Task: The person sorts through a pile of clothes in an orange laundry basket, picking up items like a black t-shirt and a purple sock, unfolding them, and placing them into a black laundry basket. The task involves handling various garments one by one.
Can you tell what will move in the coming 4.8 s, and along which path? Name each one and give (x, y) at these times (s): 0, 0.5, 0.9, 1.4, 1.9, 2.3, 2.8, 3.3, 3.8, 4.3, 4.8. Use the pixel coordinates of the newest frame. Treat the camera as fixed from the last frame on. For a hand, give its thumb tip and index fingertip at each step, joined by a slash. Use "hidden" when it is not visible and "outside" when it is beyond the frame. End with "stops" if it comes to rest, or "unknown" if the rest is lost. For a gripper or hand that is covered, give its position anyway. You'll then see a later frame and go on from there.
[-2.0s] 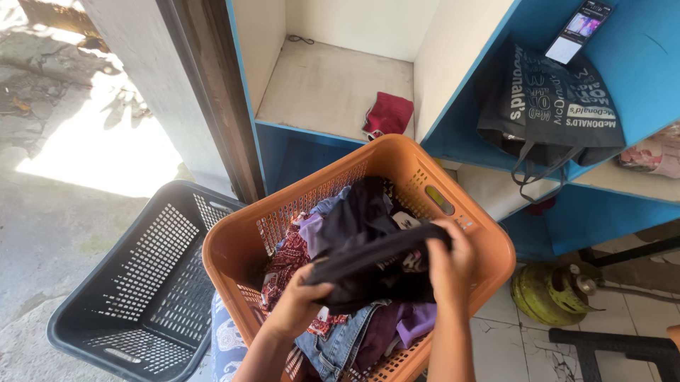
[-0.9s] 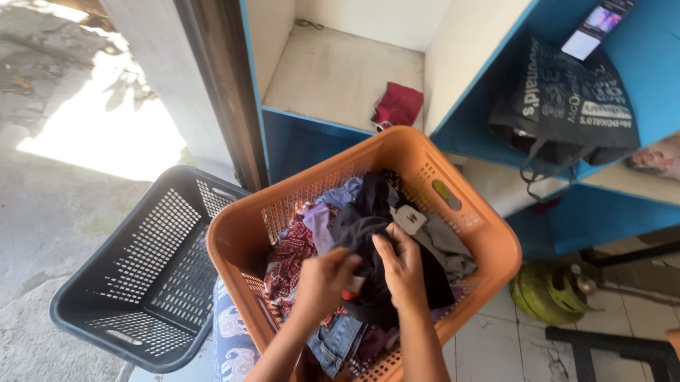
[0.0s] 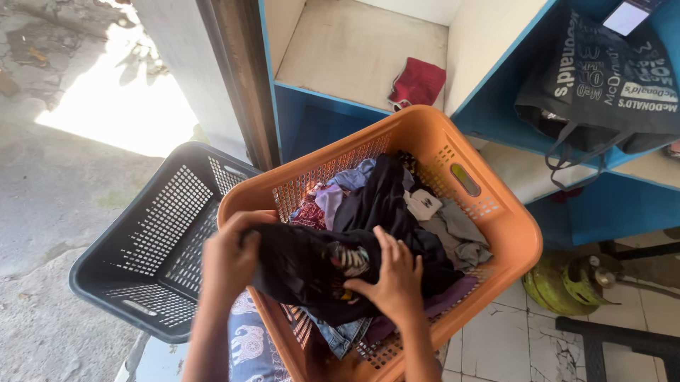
black printed t-shirt: (351, 260) (360, 255) (374, 262) (391, 246) (382, 247) (385, 262) (372, 263) (379, 218) (407, 240) (361, 256) (407, 247)
left hand: (262, 227)/(272, 213) (368, 280)/(366, 259) (365, 233)/(370, 206) (378, 276)/(374, 241) (332, 246)/(342, 226) (357, 246)/(371, 193) (342, 201)/(361, 182) (315, 162)/(317, 172) (394, 234)/(381, 223) (346, 160)/(370, 166) (379, 235)/(370, 182)
right hand: (348, 278)/(380, 222) (382, 276)/(394, 244) (421, 254)/(421, 239) (438, 222)/(416, 215) (492, 205)/(474, 196) (429, 245)/(407, 205) (454, 225)/(471, 213) (523, 225)/(526, 221) (522, 214)/(518, 204) (380, 262)/(406, 238) (539, 158)/(507, 160)

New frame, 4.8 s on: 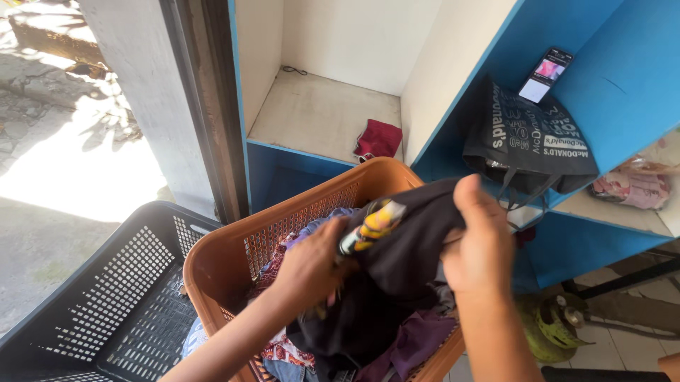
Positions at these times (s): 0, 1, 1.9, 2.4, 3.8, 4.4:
black printed t-shirt: (382, 271) (349, 265) (396, 262) (401, 253) (332, 274) (338, 278)
left hand: (357, 264)/(345, 217) (303, 192)/(319, 203) (387, 294)/(355, 207) (300, 181)/(306, 179) (357, 286)/(348, 287) (315, 324)/(286, 305)
right hand: (476, 184)/(454, 188) (418, 225)/(405, 224) (508, 203)/(490, 185) (582, 186)/(560, 171) (373, 330)/(379, 301) (314, 366)/(321, 354)

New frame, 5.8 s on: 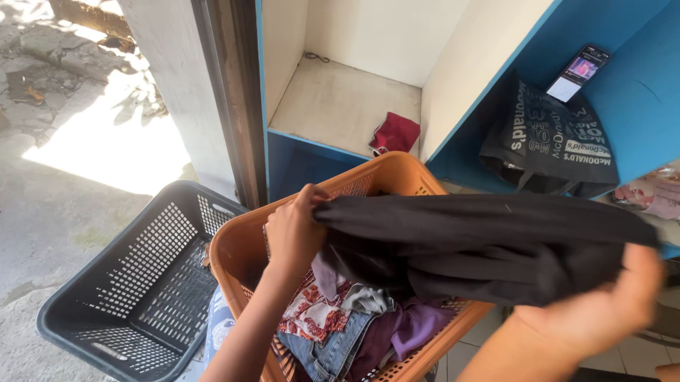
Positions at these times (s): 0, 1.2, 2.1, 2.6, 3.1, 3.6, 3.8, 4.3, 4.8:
black printed t-shirt: (467, 246) (379, 242) (351, 271) (349, 266) (384, 266) (410, 290) (378, 283) (373, 269) (404, 255)
left hand: (314, 223)/(321, 200) (337, 190)/(280, 142) (340, 263)/(339, 239) (281, 232)/(290, 210) (375, 281)/(360, 233) (362, 249)/(364, 251) (323, 215)/(336, 219) (376, 244)/(341, 199) (279, 228)/(278, 200)
right hand: (645, 243)/(621, 218) (459, 214)/(442, 197) (361, 258)/(378, 231) (433, 250)/(425, 256) (459, 236)/(449, 231) (514, 234)/(492, 245) (490, 236)/(501, 234) (399, 242)/(399, 243) (543, 222)/(518, 212)

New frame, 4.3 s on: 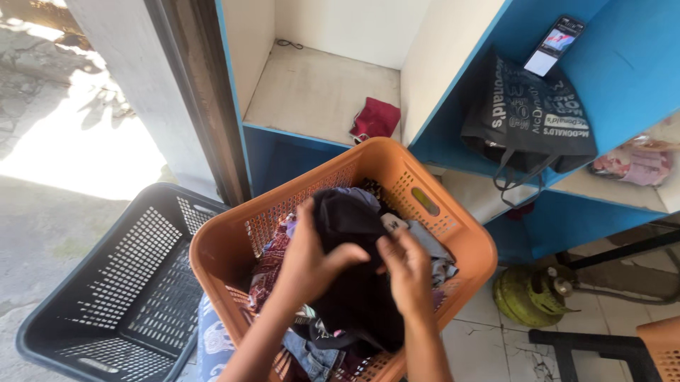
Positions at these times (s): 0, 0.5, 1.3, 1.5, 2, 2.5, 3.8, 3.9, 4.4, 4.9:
black printed t-shirt: (356, 271) (385, 254) (349, 287) (353, 282) (355, 287) (350, 229) (317, 240) (313, 242) (318, 240) (381, 282)
left hand: (357, 246)/(318, 202) (257, 236)/(254, 208) (312, 223)/(326, 226) (331, 248)/(339, 205) (355, 283)/(320, 242) (226, 194)/(211, 166) (319, 264)/(320, 233) (319, 269)/(322, 230) (359, 269)/(357, 236) (323, 261)/(330, 231)
right hand: (381, 241)/(381, 241) (519, 211)/(495, 202) (411, 247)/(420, 243) (355, 275)/(372, 245) (381, 227)/(382, 222) (530, 168)/(528, 171) (362, 319)/(367, 308) (369, 329)/(376, 322) (333, 272)/(338, 256) (448, 244)/(444, 229)

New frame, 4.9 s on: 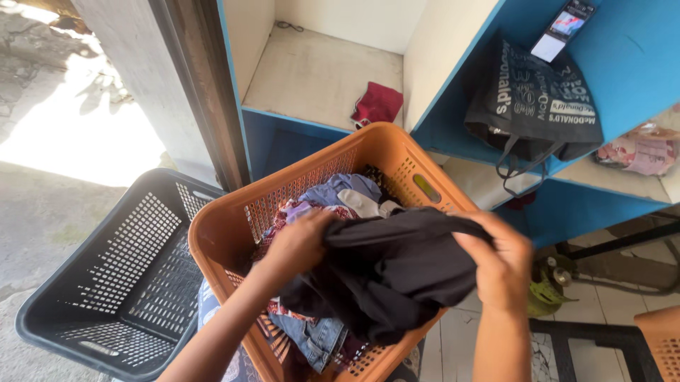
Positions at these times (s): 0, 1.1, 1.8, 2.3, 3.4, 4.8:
black printed t-shirt: (388, 271) (326, 262) (351, 247) (371, 259) (352, 243) (358, 256)
left hand: (328, 249)/(335, 218) (301, 199)/(311, 212) (355, 237)/(335, 216) (339, 222)/(336, 223) (296, 180)/(296, 184) (377, 270)/(357, 224)
right hand: (459, 232)/(455, 217) (355, 251)/(369, 233) (405, 192)/(402, 208) (435, 180)/(436, 206) (408, 199)/(420, 195) (431, 222)/(426, 236)

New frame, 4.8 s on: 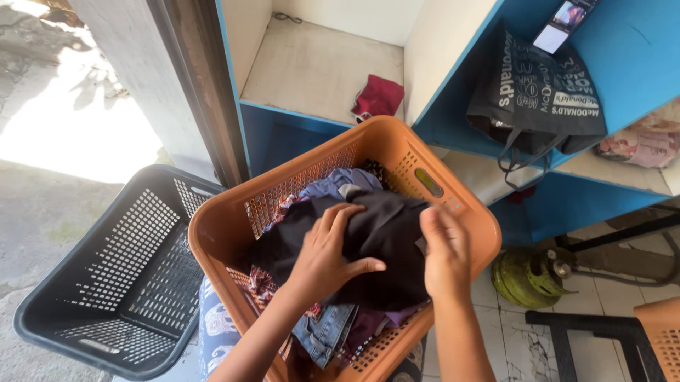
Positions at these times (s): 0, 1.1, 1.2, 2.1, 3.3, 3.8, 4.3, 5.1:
black printed t-shirt: (356, 246) (319, 257) (320, 256) (331, 266) (331, 259) (331, 251) (317, 256) (335, 235)
orange laundry basket: (344, 251) (326, 263) (333, 256) (346, 261) (341, 296) stops
left hand: (376, 260)/(355, 214) (242, 211)/(217, 186) (248, 219)/(229, 192) (243, 289)/(227, 268) (353, 177)/(370, 172) (336, 181)/(341, 153) (299, 180)/(319, 191) (276, 195)/(256, 165)
right hand: (430, 210)/(425, 224) (366, 289)/(363, 261) (367, 296)/(357, 266) (394, 254)/(389, 239) (346, 245)/(353, 243) (370, 253)/(365, 238) (337, 246)/(361, 243) (424, 187)/(419, 177)

